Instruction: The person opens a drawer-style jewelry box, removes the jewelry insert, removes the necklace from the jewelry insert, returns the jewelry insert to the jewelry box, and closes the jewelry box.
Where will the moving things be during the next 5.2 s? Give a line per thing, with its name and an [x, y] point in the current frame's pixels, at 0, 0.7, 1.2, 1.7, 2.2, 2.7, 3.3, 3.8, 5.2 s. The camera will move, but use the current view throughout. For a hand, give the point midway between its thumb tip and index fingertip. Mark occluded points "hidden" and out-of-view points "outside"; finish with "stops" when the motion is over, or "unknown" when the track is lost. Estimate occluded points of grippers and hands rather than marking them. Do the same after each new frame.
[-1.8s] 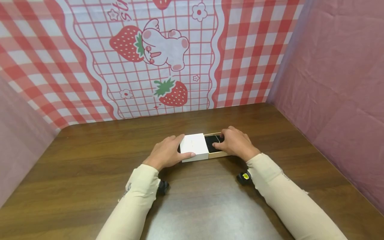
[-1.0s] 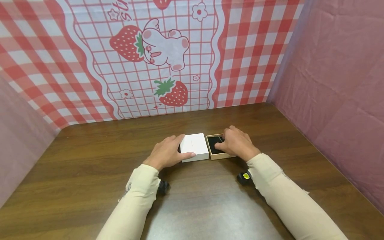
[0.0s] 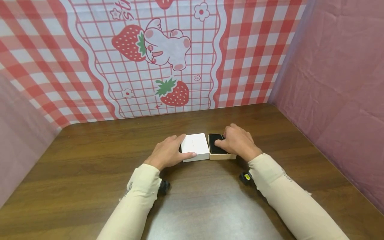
black square jewelry insert: [218, 143] [218, 142] [218, 140] [218, 139] [217, 137] [213, 135] [210, 135] [208, 134] [206, 134]
silver necklace: [223, 137] [225, 136] [224, 134] [224, 133] [222, 132] [220, 132] [217, 132] [215, 132] [211, 129]
left hand: [194, 144] [194, 142] [193, 139] [194, 139] [200, 137] [205, 141] [208, 143] [210, 146] [206, 141]
right hand: [224, 140] [226, 140] [226, 139] [227, 139] [224, 134] [221, 134] [218, 135] [218, 135] [214, 128]

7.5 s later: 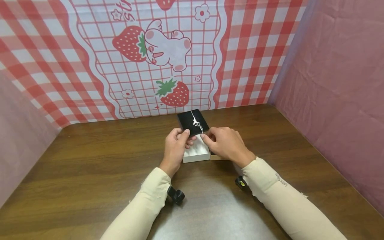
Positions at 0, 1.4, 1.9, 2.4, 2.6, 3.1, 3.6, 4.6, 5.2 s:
silver necklace: [197, 123] [197, 124] [198, 123] [203, 122] [207, 121] [212, 119] [218, 117] [218, 113] [219, 112]
right hand: [208, 137] [214, 130] [216, 124] [222, 118] [224, 116] [227, 115] [230, 114] [233, 112] [234, 111]

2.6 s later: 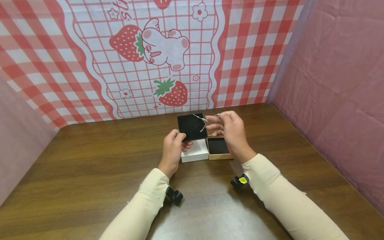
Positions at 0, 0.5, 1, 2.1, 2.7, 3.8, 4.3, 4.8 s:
silver necklace: [205, 121] [210, 119] [216, 116] [216, 113] [217, 112] [222, 111] stops
right hand: [222, 116] [225, 114] [228, 113] [231, 111] [232, 110] [237, 109] stops

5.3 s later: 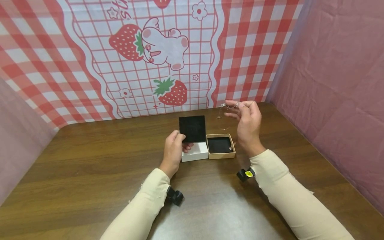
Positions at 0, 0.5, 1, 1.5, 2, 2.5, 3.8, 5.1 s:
silver necklace: [226, 107] [226, 107] [229, 106] [231, 105] [233, 107] [234, 109] [238, 119] [239, 120]
right hand: [243, 106] [243, 106] [244, 104] [248, 104] [249, 105] [250, 107] [251, 111] [253, 112]

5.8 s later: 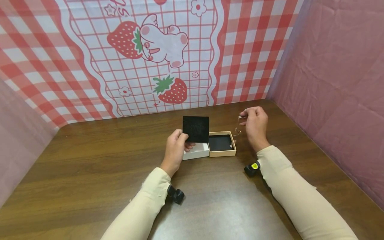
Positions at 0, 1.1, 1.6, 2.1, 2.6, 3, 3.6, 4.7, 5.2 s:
silver necklace: [239, 122] [239, 125] [239, 126] [239, 128] [239, 130] [237, 131] stops
right hand: [250, 111] [249, 114] [248, 115] [247, 116] [245, 118] [243, 121] [242, 122] [241, 125] [241, 126]

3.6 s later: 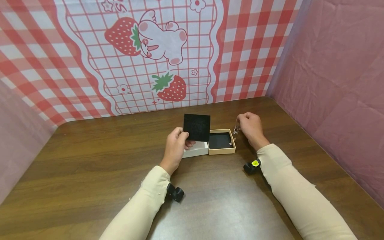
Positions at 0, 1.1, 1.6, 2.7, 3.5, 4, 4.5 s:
black square jewelry insert: [197, 127] hidden [197, 128] [198, 128] [204, 127] [207, 132] [210, 136]

